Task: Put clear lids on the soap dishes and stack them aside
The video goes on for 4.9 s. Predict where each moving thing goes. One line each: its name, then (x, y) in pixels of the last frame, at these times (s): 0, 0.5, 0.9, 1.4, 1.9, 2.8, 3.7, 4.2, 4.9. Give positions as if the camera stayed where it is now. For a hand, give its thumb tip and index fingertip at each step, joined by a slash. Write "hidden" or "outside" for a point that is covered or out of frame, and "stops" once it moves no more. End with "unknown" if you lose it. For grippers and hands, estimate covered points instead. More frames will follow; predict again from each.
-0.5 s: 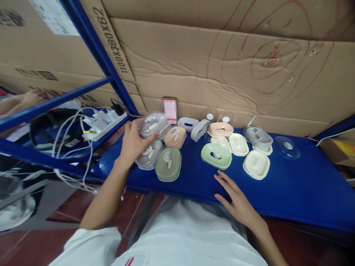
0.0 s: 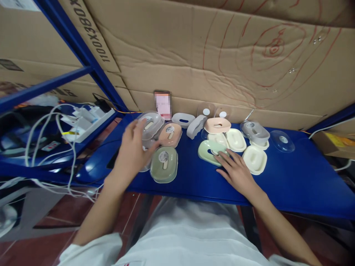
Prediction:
green soap dish tray: (211, 152) (208, 170) (208, 167) (207, 162) (211, 170) (204, 164) (206, 165) (206, 167) (202, 170)
cream soap dish base: (218, 142) (218, 142) (220, 147) (214, 180) (211, 179) (204, 164) (205, 164) hidden hidden
clear lid with sticker: hidden hidden (210, 139) (210, 139) (210, 139) (212, 141) (206, 158) (205, 163) (200, 167)
left hand: (161, 141)/(148, 121) (200, 184)/(207, 179) (199, 181)/(205, 174) (196, 177)/(205, 171) (200, 180)/(208, 176) (199, 177)/(203, 171) (199, 176)/(202, 162) (200, 178)/(204, 161) (194, 185)/(192, 166)
right hand: (219, 168)/(214, 156) (223, 165)/(218, 150) (225, 164)/(222, 162) (221, 187)/(233, 162) (217, 187)/(214, 174) (215, 151)/(214, 139) (215, 180)/(210, 162) (213, 180)/(205, 161) (218, 187)/(222, 166)

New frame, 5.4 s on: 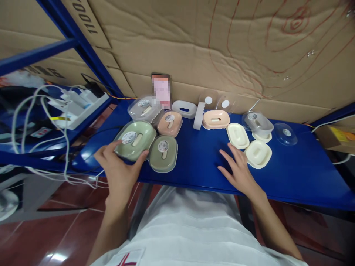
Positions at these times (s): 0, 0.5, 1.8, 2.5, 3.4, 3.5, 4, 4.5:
cream soap dish base: (258, 154) (258, 154) (210, 163) (210, 162) (209, 161) (206, 159) (207, 159) hidden
gray soap dish tray: (199, 115) (199, 115) (206, 114) (211, 141) (210, 161) stops
clear lid with sticker: (255, 120) (255, 120) (255, 120) (255, 120) (255, 121) (256, 121) (208, 154) (207, 158)
left hand: (147, 152)/(120, 141) (94, 119)/(100, 108) (198, 176)/(205, 173) (196, 171)/(204, 162) (199, 171)/(205, 166) (198, 170)/(201, 164) (198, 170)/(197, 154) (198, 171)/(200, 157)
right hand: (220, 167)/(220, 150) (221, 166)/(219, 152) (208, 123)/(203, 117) (224, 155)/(218, 146) (246, 128)/(258, 116) (247, 126)/(258, 117) (220, 173)/(213, 156) (216, 177)/(207, 162)

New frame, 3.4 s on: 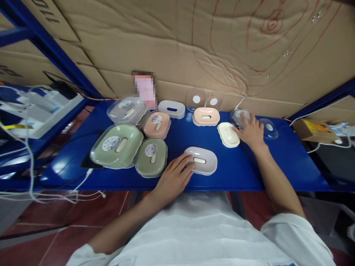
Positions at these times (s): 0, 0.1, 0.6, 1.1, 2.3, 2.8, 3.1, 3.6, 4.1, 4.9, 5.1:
gray soap dish tray: (201, 160) (198, 159) (198, 159) (199, 161) (157, 117) (154, 119) stops
clear lid with sticker: (241, 117) (242, 118) (198, 154) (198, 158) (158, 114) (154, 115) stops
gray soap dish tray: (171, 109) (171, 109) (171, 109) (171, 109) (171, 109) (169, 107) (178, 114) (198, 158) (200, 153) (204, 150) (202, 153)
cream soap dish base: (228, 134) (228, 134) (228, 134) (228, 134) (228, 134) (228, 134) (228, 134) (227, 133) (218, 149) (204, 150) (202, 153)
left hand: (191, 172)/(196, 166) (190, 171)/(193, 164) (190, 171)/(187, 155) (190, 171)/(190, 158) (193, 179)/(195, 173) (193, 180)/(195, 174) (193, 180)/(195, 174) (193, 176)/(199, 165) (191, 173)/(199, 162) (195, 164)/(198, 156) (194, 164)/(195, 159)
right hand: (233, 125)/(244, 113) (234, 123)/(245, 114) (211, 172)/(204, 156) (207, 176)/(198, 162) (156, 130)/(154, 111) (177, 116)/(171, 106) (181, 125)/(182, 122) (223, 145)/(219, 133) (222, 158)/(223, 139) (228, 138)/(227, 126) (241, 126)/(243, 121)

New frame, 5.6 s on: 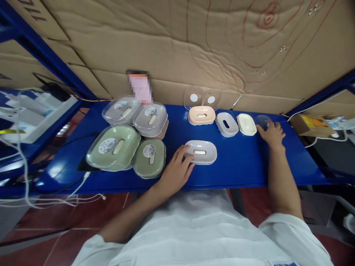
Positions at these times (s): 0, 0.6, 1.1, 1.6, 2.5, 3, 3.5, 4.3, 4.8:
gray soap dish tray: (200, 152) (199, 153) (198, 151) (200, 151) (182, 133) (181, 129) stops
clear lid with sticker: (265, 123) (198, 147) (199, 148) (201, 150) (181, 130) (180, 126) stops
cream soap dish base: (246, 124) (246, 124) (246, 124) (246, 124) (246, 124) (246, 124) (246, 124) (244, 120) (214, 131)
peach soap dish tray: (201, 115) (201, 115) (201, 115) (201, 115) (201, 115) (208, 128) (211, 126) (206, 127) (206, 127)
cream soap dish base: (201, 123) (201, 123) (201, 123) (201, 123) (201, 123) (205, 137) (209, 142) (210, 165) (205, 153)
left hand: (192, 164)/(195, 159) (194, 164)/(192, 144) (192, 162)/(192, 149) (201, 174)/(203, 167) (201, 180)/(200, 181) (201, 181)/(199, 181) (202, 179)/(209, 160) (200, 177)/(198, 176) (192, 172)/(193, 169)
right hand: (257, 124)/(268, 119) (209, 156)/(200, 142) (205, 166)/(195, 151) (210, 169)/(202, 141) (193, 144)/(193, 125) (210, 134)/(207, 130) (212, 136)/(210, 131) (232, 122)/(235, 117) (224, 151)/(221, 148)

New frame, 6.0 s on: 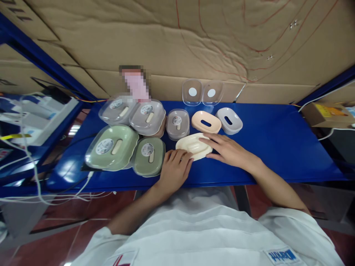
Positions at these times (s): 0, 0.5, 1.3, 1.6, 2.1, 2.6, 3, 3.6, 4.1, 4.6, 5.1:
cream soap dish base: (194, 146) (199, 148) (238, 109) (240, 113) stops
peach soap dish tray: (206, 123) (206, 123) (206, 123) (206, 124) (203, 140) (196, 146) (197, 148) (199, 152) (205, 156) (199, 153) (199, 152)
cream soap dish base: (194, 149) (197, 151) (200, 153) (201, 148) (201, 155) (199, 156) (197, 149) (198, 154) (203, 156) hidden hidden
clear lid with sticker: (192, 92) (192, 92) (192, 92) (192, 92) (192, 92) (192, 92) (191, 92) (208, 124) (202, 149) stops
left hand: (191, 158)/(192, 156) (191, 161)/(195, 156) (194, 165)/(199, 161) (195, 164)/(199, 154) (195, 163)/(194, 161) (192, 163)/(201, 156) (195, 164)/(198, 158) (197, 166)/(195, 163) (197, 166)/(199, 148) (196, 165)/(202, 151) (197, 164)/(196, 151)
right hand: (208, 154)/(198, 139) (212, 154)/(203, 147) (238, 120)/(232, 112) (207, 139)/(202, 130) (211, 147)/(200, 143) (206, 159)/(196, 158) (203, 100)/(197, 88) (212, 130)/(203, 123) (217, 160)/(209, 163) (204, 168)/(204, 142) (207, 166)/(201, 150)

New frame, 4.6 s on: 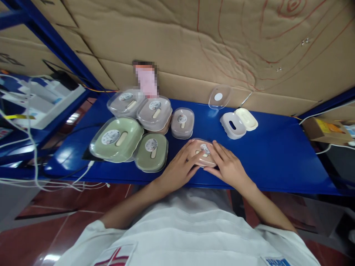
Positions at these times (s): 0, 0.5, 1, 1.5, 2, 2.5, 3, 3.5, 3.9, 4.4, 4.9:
gray soap dish tray: (233, 125) (233, 125) (233, 125) (233, 125) (223, 143) (216, 156) (211, 146) (203, 142) (206, 143) (204, 148) (204, 150)
cream soap dish base: (247, 119) (247, 119) (247, 119) (247, 119) (247, 119) (244, 118) (201, 136) (214, 150) (207, 154) (203, 149) (202, 150)
peach soap dish tray: (202, 154) (202, 153) (202, 153) (192, 115) (184, 115) stops
clear lid with sticker: (203, 151) (202, 150) (203, 151) (193, 111) (185, 111) stops
clear lid with sticker: (219, 97) (219, 97) (219, 97) (219, 97) (219, 97) (219, 97) (219, 97) (219, 97) (219, 97) (219, 96) (223, 125)
left hand: (198, 165)/(205, 151) (198, 165)/(199, 152) (197, 163)/(198, 151) (194, 166)/(197, 167) (194, 167)/(198, 167) (200, 171)/(209, 159) (196, 166)/(200, 155) (192, 158)/(198, 148) (194, 160)/(201, 145) (194, 161)/(199, 154) (195, 162)/(199, 155)
right hand: (204, 169)/(208, 144) (208, 167)/(205, 150) (208, 169)/(206, 150) (189, 130)/(195, 110) (211, 119)/(217, 103) (240, 131)/(241, 120) (225, 150)/(222, 136) (217, 154)/(212, 140) (217, 157)/(212, 150) (225, 99)/(216, 86) (224, 136)/(226, 128)

